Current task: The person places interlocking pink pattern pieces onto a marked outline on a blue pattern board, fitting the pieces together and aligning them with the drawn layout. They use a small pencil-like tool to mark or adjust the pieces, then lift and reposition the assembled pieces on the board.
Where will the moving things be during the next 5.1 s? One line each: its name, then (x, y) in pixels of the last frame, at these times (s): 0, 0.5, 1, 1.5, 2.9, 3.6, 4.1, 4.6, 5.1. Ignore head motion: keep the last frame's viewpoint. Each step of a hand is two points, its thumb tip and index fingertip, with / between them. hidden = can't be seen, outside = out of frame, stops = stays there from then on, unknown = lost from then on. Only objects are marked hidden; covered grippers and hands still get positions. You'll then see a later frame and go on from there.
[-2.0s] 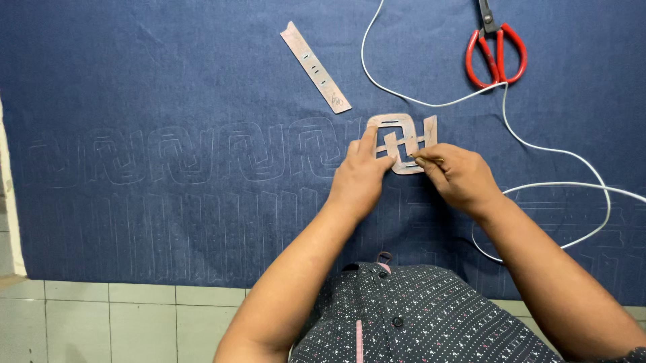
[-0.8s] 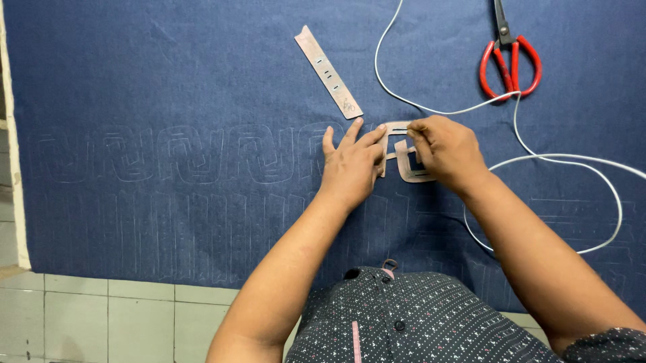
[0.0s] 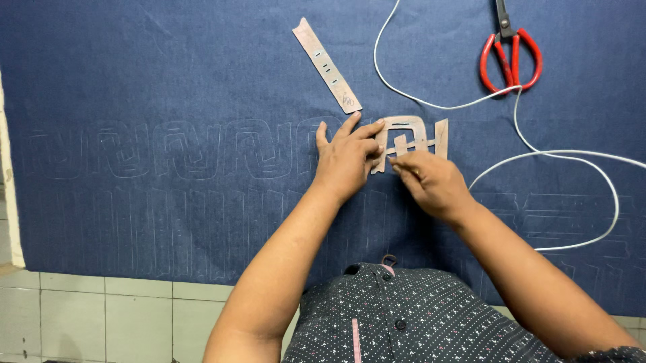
small pencil-like marking tool: (393, 161) (389, 175) (378, 175) (406, 142) (414, 145) (439, 148) (443, 134) (455, 119) (449, 166)
left hand: (375, 160)/(381, 154) (376, 160)/(380, 154) (376, 161)/(380, 155) (377, 160)/(378, 153) (403, 172)/(394, 156) (403, 173)/(401, 145) (403, 170)/(415, 145) stops
right hand: (398, 170)/(394, 161) (394, 181)/(391, 174) (388, 185)/(384, 178) (411, 149)/(409, 141) (422, 153)/(420, 147) (444, 153)/(445, 147) (445, 139)/(447, 134) (455, 122)/(457, 119) (450, 172)/(452, 166)

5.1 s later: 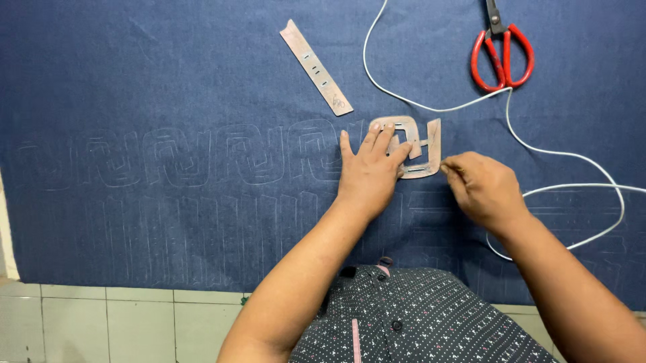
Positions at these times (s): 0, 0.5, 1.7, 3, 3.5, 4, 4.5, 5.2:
pink interlocking pattern template: (407, 145) (405, 146) (405, 145) (404, 145) (397, 148) (471, 163) (483, 174) (453, 170)
small pencil-like marking tool: (443, 164) (412, 182) (431, 168) (413, 121) hidden hidden hidden (501, 144)
left hand: (398, 170)/(408, 144) (395, 171)/(399, 145) (396, 172)/(392, 146) (396, 174)/(396, 144) (373, 185)/(359, 155) (347, 186)/(328, 160) (349, 190)/(330, 164) (369, 190)/(352, 167)
right hand: (445, 170)/(447, 164) (416, 189)/(416, 182) (436, 173)/(435, 167) (419, 122)/(415, 121) (400, 156)/(403, 116) (477, 168)/(507, 147) (485, 187)/(499, 156) (481, 155)/(478, 157)

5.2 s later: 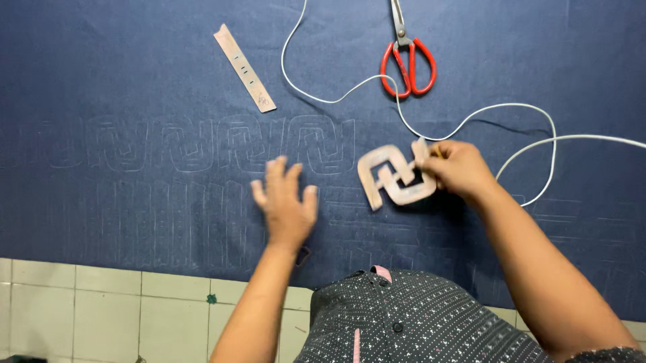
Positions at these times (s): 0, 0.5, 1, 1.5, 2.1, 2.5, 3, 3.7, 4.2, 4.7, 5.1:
pink interlocking pattern template: (397, 174) (397, 156) (398, 150) (396, 151) (396, 152) (395, 152) (397, 152) (398, 152) (397, 140) (391, 152) (385, 149)
small pencil-like marking tool: (439, 152) (439, 146) (446, 139) (448, 136) (448, 139) (448, 139) (449, 139) (447, 141) (424, 136) (399, 131) (379, 127)
left hand: (312, 189)/(297, 166) (365, 184)/(358, 163) (363, 181)/(360, 161) (363, 181)/(360, 161) (361, 180)/(360, 161) (361, 180)/(360, 163) (362, 180)/(360, 163) (387, 179)/(385, 170) (412, 201)/(414, 177) (411, 190)/(394, 166) (401, 183)/(397, 154)
right hand: (420, 161)/(420, 164) (423, 155)/(440, 142) (435, 146)/(439, 126) (432, 151)/(438, 123) (431, 153)/(437, 124) (430, 154)/(437, 126) (430, 155)/(437, 126) (432, 156)/(437, 126) (367, 167)/(367, 164) (371, 150)/(369, 146) (380, 128)/(379, 126)

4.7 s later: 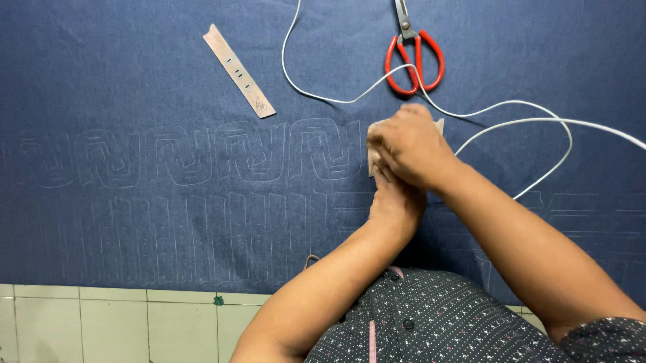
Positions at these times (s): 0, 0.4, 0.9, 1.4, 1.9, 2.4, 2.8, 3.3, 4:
small pencil-like marking tool: (404, 127) (382, 124) (419, 136) (423, 149) (414, 165) (412, 150) (404, 128) (389, 158) (378, 182)
left hand: (417, 185)/(397, 160) (407, 179)/(401, 150) (405, 179)/(406, 152) (396, 178)/(402, 154) (383, 179)/(391, 151) (372, 172)/(390, 161) (368, 169)/(372, 160) (370, 169)/(371, 162) (371, 170)/(369, 166)
right hand: (375, 148)/(373, 144) (383, 125)/(383, 123) (421, 140)/(423, 137) (431, 158)/(433, 152) (419, 173)/(419, 166) (419, 154)/(418, 148) (407, 134)/(408, 128) (400, 166)/(397, 159) (386, 194)/(382, 185)

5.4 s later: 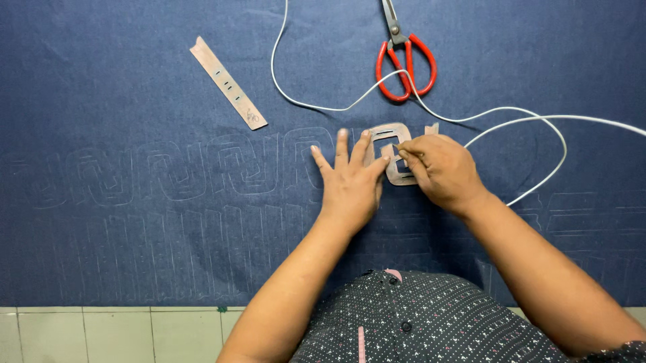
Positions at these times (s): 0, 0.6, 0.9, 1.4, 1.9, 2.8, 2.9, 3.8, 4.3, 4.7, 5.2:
small pencil-like marking tool: (399, 147) (418, 179) (432, 151) (434, 132) (446, 122) (436, 182) (423, 190) (397, 184) (414, 182) (422, 157) (400, 130)
left hand: (380, 177)/(388, 154) (393, 180)/(386, 160) (393, 181)/(386, 162) (392, 177)/(406, 154) (393, 177)/(405, 154) (393, 180)/(394, 157) (393, 180)/(396, 158) (371, 174)/(380, 158) (389, 181)/(382, 163) stops
right hand: (404, 157)/(403, 149) (420, 184)/(420, 176) (435, 157)/(436, 151) (435, 137)/(438, 131) (446, 125)/(449, 121) (436, 187)/(439, 182) (424, 198)/(427, 192) (402, 193)/(403, 185) (416, 188)/(420, 184) (424, 162)/(425, 160) (401, 136)/(405, 132)

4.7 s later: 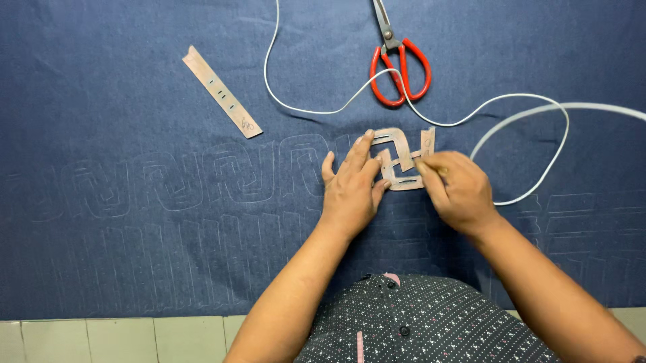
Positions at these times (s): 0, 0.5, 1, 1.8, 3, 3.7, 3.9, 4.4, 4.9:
pink interlocking pattern template: (398, 158) (392, 159) (395, 159) (378, 189) (478, 157) (453, 142) stops
small pencil-like marking tool: (419, 160) (396, 134) (402, 131) hidden hidden hidden hidden hidden hidden
left hand: (386, 184)/(380, 161) (386, 187)/(379, 164) (387, 186)/(379, 165) (365, 189)/(357, 182) (443, 206)/(438, 182) (411, 178)/(414, 159) stops
right hand: (420, 166)/(422, 163) (398, 140)/(401, 136) (406, 132)/(406, 132) (481, 262)/(471, 250) (494, 163)/(517, 142) (486, 169)/(490, 137) (486, 167)/(489, 137) (487, 167)/(486, 142) (487, 172)/(486, 144)

